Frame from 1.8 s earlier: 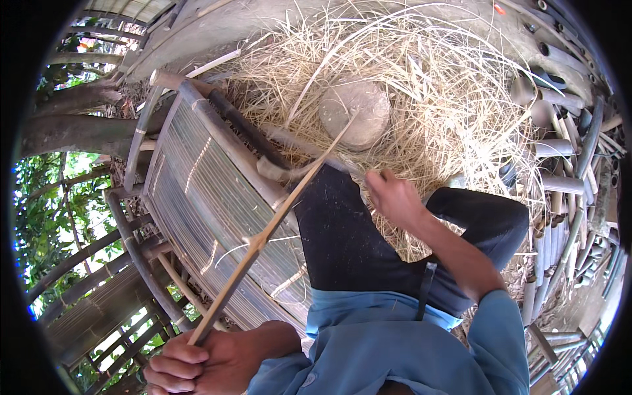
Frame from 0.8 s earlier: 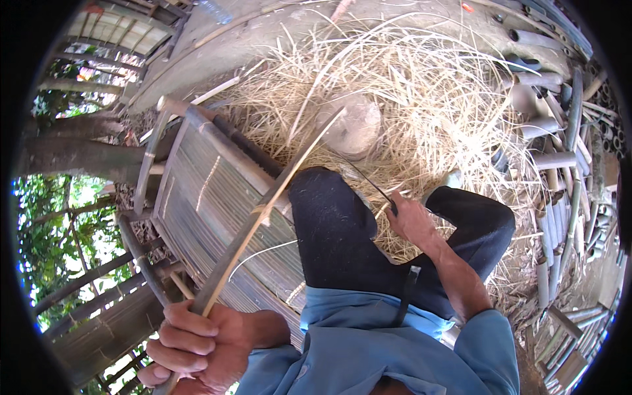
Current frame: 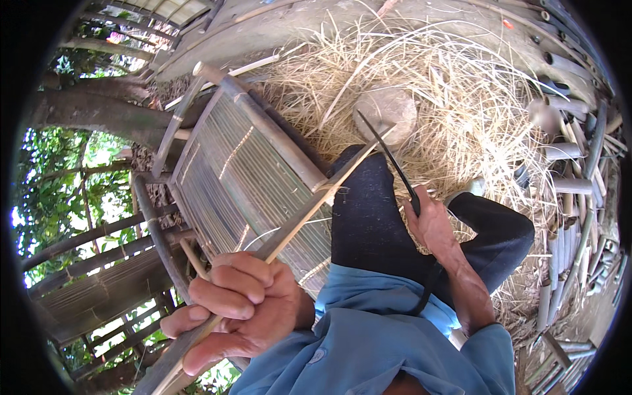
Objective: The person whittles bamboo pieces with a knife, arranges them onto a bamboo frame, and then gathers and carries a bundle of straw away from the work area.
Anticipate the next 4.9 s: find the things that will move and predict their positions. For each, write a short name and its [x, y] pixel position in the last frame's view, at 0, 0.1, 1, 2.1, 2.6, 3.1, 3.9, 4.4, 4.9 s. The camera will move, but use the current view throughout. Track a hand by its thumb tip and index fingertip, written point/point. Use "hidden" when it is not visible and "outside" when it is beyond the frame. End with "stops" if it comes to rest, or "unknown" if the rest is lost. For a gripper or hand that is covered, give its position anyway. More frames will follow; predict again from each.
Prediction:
long flat bamboo strip: [294, 227] [298, 226] [315, 213] [291, 183] [303, 234] [395, 307] [399, 265] [355, 233] [346, 214]
large black-handled knife: [391, 160] [375, 181] [325, 172] [401, 142] [392, 157] [291, 209] [357, 189] [373, 168] [332, 181]
left hand: [197, 375]/[197, 320] [203, 381]/[195, 327] [197, 394]/[225, 347] [107, 343]/[120, 309] unknown
right hand: [408, 203]/[416, 194] [388, 216]/[398, 205] [371, 215]/[383, 211] [416, 176]/[422, 168] [407, 200]/[413, 190] [400, 275]/[416, 250] [394, 236]/[403, 226] [403, 224]/[411, 220] [382, 223]/[387, 212]

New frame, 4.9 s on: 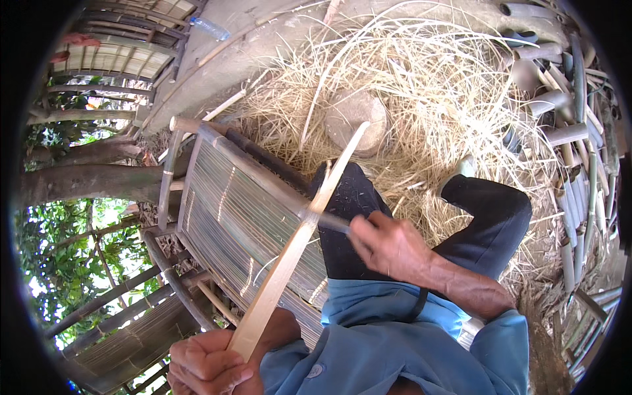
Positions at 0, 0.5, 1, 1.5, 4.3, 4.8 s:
long flat bamboo strip: [294, 249] [302, 223] [286, 245] [293, 249] hidden hidden
large black-handled knife: [301, 210] [373, 161] [333, 180] [290, 240] [343, 131] [383, 116]
left hand: outside outside outside/[173, 390] outside/[192, 393] unknown
right hand: [358, 239]/[359, 228] [392, 172]/[390, 166] [368, 208]/[374, 201] [358, 259]/[356, 248] [391, 131]/[397, 124] [395, 135]/[402, 131]

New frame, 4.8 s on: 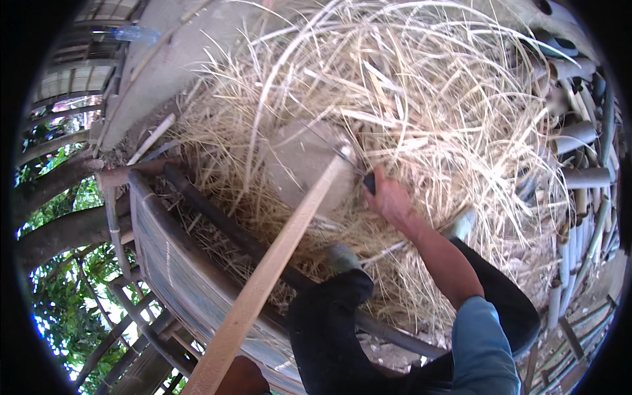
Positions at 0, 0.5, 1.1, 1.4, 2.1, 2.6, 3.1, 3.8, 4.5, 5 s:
long flat bamboo strip: hidden hidden hidden hidden [100, 378] [191, 354] [173, 334] [229, 357] [249, 333] [368, 328]
large black-handled knife: [344, 158] [358, 172] [540, 131] hidden [223, 383] [212, 305] [266, 370] [284, 290] [297, 357] [510, 75]
right hand: [361, 190]/[371, 180] [367, 198]/[381, 183] [511, 251]/[519, 251] unknown

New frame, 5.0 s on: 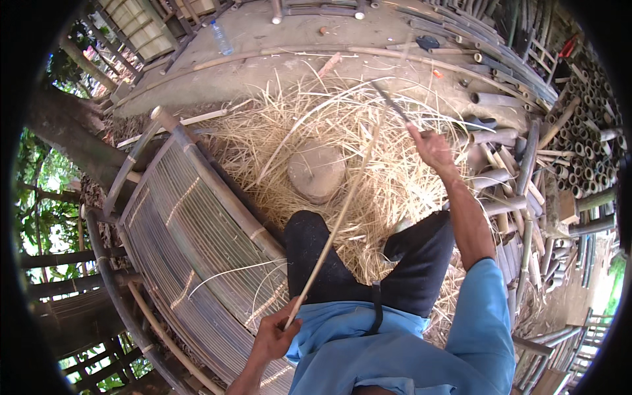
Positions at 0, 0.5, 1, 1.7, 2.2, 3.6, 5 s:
long flat bamboo strip: [359, 176] [322, 244] [307, 176] [313, 173] [328, 192] [331, 186] [295, 193]
large black-handled knife: [397, 110] [376, 122] [307, 232] [303, 254] [383, 111] [371, 120] [315, 175]
left hand: [295, 326]/[293, 304] [287, 343]/[298, 337] [278, 294]/[280, 282] [276, 301]/[278, 291] [274, 345]/[275, 333] [283, 343]/[281, 318] [279, 248]/[290, 239]
right hand: [394, 139]/[403, 146] [356, 135]/[360, 142] [326, 241]/[346, 231] [323, 249]/[338, 237] [388, 129]/[403, 138] [378, 140]/[388, 149] [319, 209]/[334, 208]

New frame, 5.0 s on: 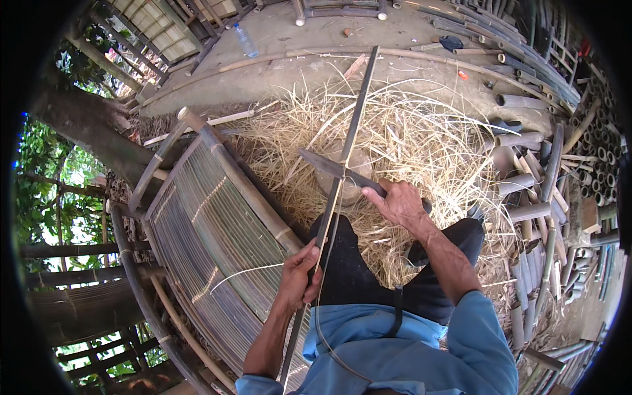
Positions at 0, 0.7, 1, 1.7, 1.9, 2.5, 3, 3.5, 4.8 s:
long flat bamboo strip: [334, 196] [361, 216] [333, 178] [345, 177] [347, 182] [354, 182] [357, 205] [322, 208] [278, 292]
large black-handled knife: [354, 178] [432, 120] [449, 141] [348, 197] [337, 228] [351, 210] [389, 165] [426, 144] [355, 230]
left hand: [315, 249]/[326, 241] [301, 327]/[306, 315] [293, 298]/[290, 280] [316, 274]/[314, 253] [317, 278]/[316, 256] [322, 285]/[322, 265] [304, 321]/[307, 300] [280, 306]/[283, 279] outside
right hand: [357, 212]/[372, 211] [435, 143]/[448, 137] [444, 132]/[443, 153] [356, 226]/[374, 222] [352, 241]/[373, 229] [364, 222]/[381, 218] [399, 177]/[413, 190] [424, 139]/[407, 158] [378, 256]/[376, 236]

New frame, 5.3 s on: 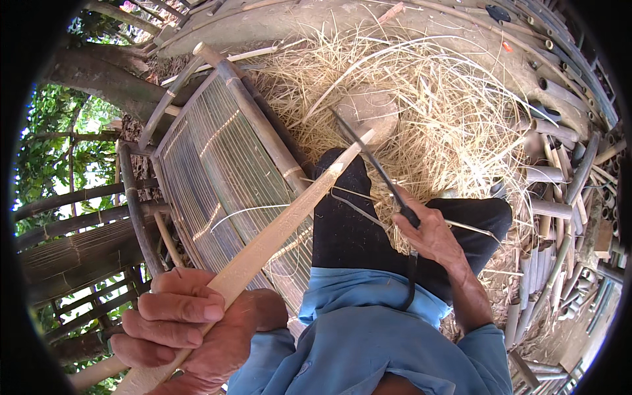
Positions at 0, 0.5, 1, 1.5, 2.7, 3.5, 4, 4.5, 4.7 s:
long flat bamboo strip: [265, 245] [308, 242] [327, 227] [340, 219] [322, 189] [310, 197] [314, 204] [320, 194] [319, 195]
large black-handled knife: [375, 165] [303, 184] [234, 287] [362, 160] [343, 148] [343, 154] [316, 189] [369, 148] [375, 136]
left hand: outside/[168, 352] outside/[212, 382] outside/[220, 375] outside/[213, 377] [128, 331]/[146, 322] [143, 368]/[171, 360] [140, 372]/[171, 366] [94, 287]/[121, 286] [79, 254]/[104, 255]
right hand: [397, 220]/[400, 191] [370, 236]/[387, 199] [359, 253]/[372, 229] [388, 201]/[394, 188] [377, 182]/[382, 168] [373, 183]/[383, 172] [362, 218]/[373, 206] [385, 169]/[392, 163] [389, 161]/[396, 155]

